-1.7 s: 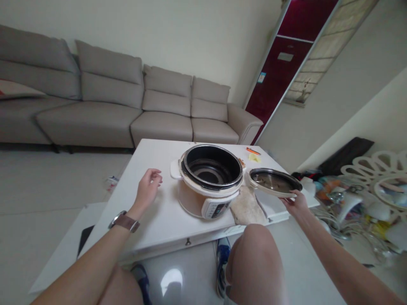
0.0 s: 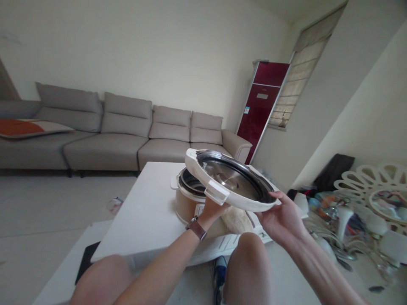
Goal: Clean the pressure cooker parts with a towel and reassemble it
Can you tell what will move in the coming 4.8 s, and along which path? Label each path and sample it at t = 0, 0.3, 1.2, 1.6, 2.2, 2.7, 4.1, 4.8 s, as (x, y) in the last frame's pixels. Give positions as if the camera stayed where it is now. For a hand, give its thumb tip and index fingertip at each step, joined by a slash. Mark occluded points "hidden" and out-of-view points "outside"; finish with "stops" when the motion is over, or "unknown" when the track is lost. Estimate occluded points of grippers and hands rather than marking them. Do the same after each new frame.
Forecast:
white and brown pressure cooker lid: (231, 180) (226, 175) (223, 150) (216, 156) (210, 174) (210, 177) (198, 175) (198, 177)
pressure cooker body: (193, 198) (193, 198) (193, 198) (193, 198) (193, 198) (193, 198) (193, 198) (199, 205)
left hand: (234, 200)/(228, 195) (226, 190)/(216, 178) (211, 158)/(203, 154) (206, 142)/(203, 140) (210, 162)/(210, 162) (213, 169)/(210, 166) (169, 180)/(170, 187) (172, 178)/(172, 187)
right hand: (265, 195)/(258, 185) (257, 194)/(247, 186) (239, 179)/(233, 186) (187, 270)/(184, 273) unknown

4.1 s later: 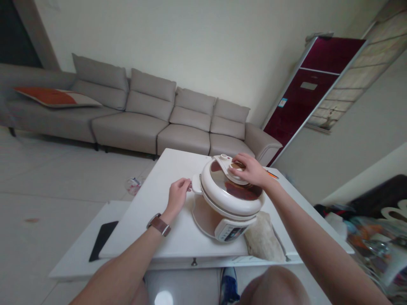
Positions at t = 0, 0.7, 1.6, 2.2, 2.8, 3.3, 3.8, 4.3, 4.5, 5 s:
right hand: (229, 169)/(232, 166) (228, 168)/(232, 170) (231, 172)/(236, 173) (230, 171)/(237, 172) (226, 166)/(233, 169) (225, 164)/(232, 168) (225, 162)/(233, 167) stops

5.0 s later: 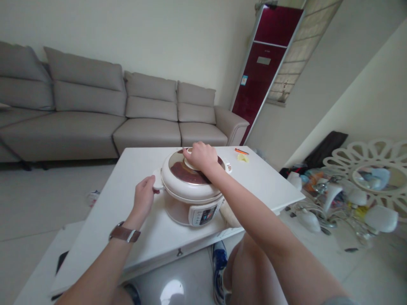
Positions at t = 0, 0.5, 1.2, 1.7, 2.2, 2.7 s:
left hand: (155, 177)/(157, 184) (154, 177)/(158, 184) (154, 177)/(157, 186) (154, 178)/(157, 187) (154, 178)/(154, 196) (154, 175)/(151, 192)
right hand: (182, 149)/(193, 151) (182, 151)/(194, 153) (185, 156)/(191, 156) (184, 156)/(191, 156) (236, 152)/(233, 156) (230, 164)/(226, 169)

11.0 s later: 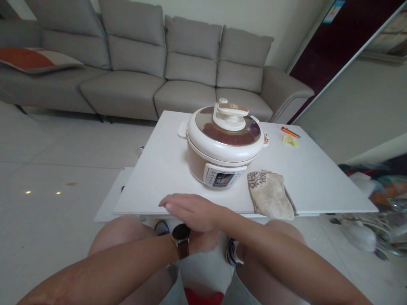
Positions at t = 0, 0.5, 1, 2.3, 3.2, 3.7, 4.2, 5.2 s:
beige patterned towel: (270, 194) (270, 194) (270, 194) (265, 195) (251, 208) (243, 212) (156, 158) (213, 123)
right hand: (163, 212)/(160, 220) (211, 200)/(203, 200) (275, 154)/(273, 156) (279, 185)/(273, 183) (270, 190)/(263, 190) (269, 190)/(261, 193) (269, 187)/(260, 193) (276, 183)/(273, 187)

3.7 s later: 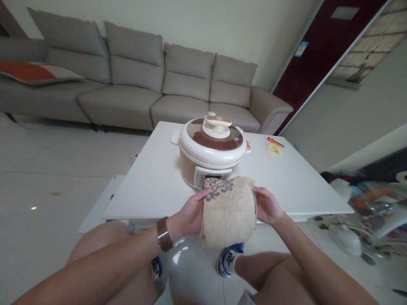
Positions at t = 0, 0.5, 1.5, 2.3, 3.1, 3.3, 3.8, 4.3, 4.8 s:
beige patterned towel: (229, 211) (149, 161) (199, 130) (213, 138) (173, 129) (171, 129) (182, 139) (188, 140) (201, 153)
left hand: (213, 189)/(230, 194) (127, 154)/(142, 156) (208, 142)/(209, 131) (232, 157)/(234, 145) (172, 135)/(174, 135) (171, 132)/(174, 133) (188, 154)/(187, 140) (195, 155)/(192, 136) (213, 177)/(216, 159)
right hand: (252, 190)/(244, 193) (250, 186)/(244, 192) (257, 183)/(256, 188) (243, 179)/(244, 183) (244, 178)/(244, 182) (242, 178)/(243, 182) (241, 179)/(241, 183) stops

